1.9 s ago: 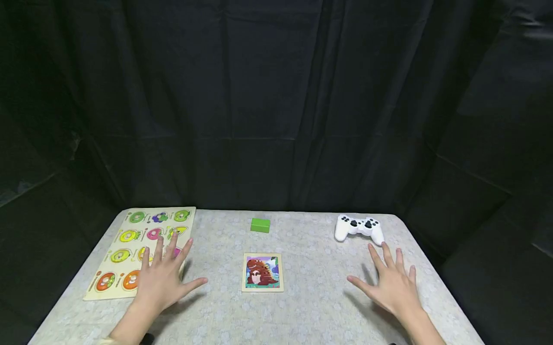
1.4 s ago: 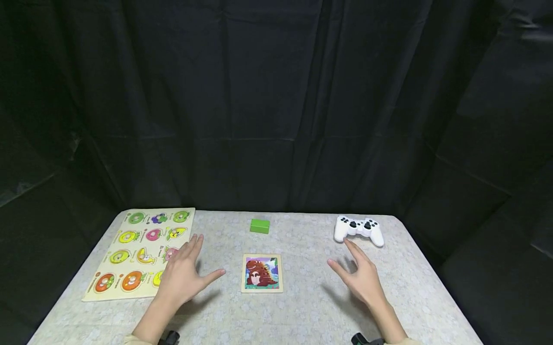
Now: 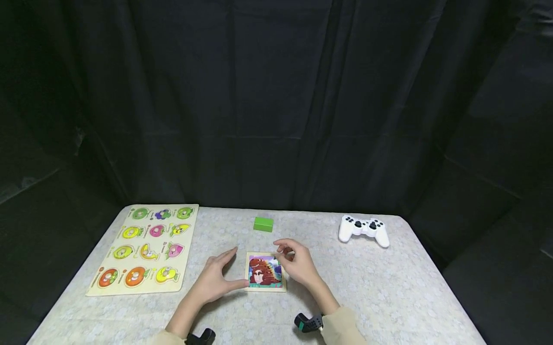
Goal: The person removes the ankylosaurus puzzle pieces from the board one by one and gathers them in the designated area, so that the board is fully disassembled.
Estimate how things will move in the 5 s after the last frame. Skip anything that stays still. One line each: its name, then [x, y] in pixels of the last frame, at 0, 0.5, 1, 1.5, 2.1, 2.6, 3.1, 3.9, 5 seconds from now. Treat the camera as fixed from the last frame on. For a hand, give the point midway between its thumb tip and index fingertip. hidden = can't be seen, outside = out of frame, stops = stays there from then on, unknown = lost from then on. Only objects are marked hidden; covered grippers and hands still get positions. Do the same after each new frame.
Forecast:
right hand: [285, 245] [273, 250] [269, 254] stops

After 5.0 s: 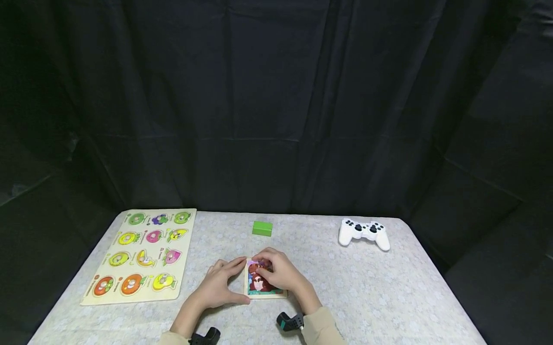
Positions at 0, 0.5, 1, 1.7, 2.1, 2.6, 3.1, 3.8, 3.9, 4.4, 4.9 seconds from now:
pink and red jigsaw corner piece: [254, 265] [257, 260] [282, 253] [291, 261] [292, 260] [292, 260] [293, 261] hidden hidden hidden [293, 260]
right hand: [265, 259] [269, 254] [293, 247] [302, 255] [303, 255] [303, 254] [303, 254] [294, 247] [288, 247] [271, 258] [270, 263]

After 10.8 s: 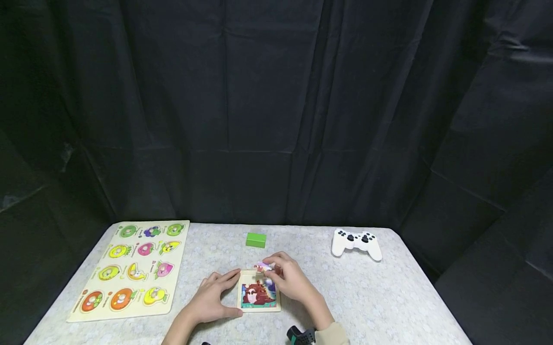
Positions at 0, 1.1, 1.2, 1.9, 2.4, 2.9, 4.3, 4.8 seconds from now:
pink jigsaw edge piece with dinosaur spikes: [263, 267] [305, 270] stops
right hand: [274, 263] [315, 264] [314, 265] [313, 265] [313, 265] [311, 259] [276, 276] [276, 278]

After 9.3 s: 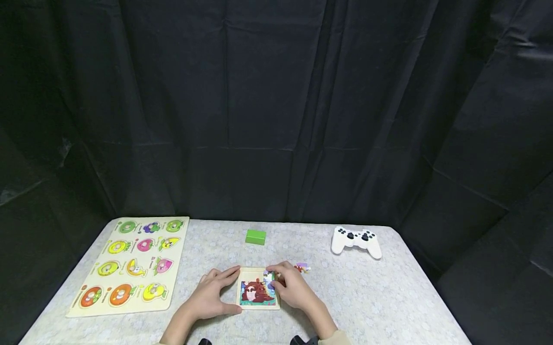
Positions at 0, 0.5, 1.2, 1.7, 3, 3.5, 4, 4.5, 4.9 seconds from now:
white, purple and green jigsaw corner piece: [270, 277] [269, 276] [271, 273] [294, 263] [320, 268] [320, 268] [321, 268] [320, 268] hidden
right hand: [279, 270] [281, 269] [283, 265] [305, 256] [329, 262] [329, 261] [329, 261] [328, 256] [308, 253]

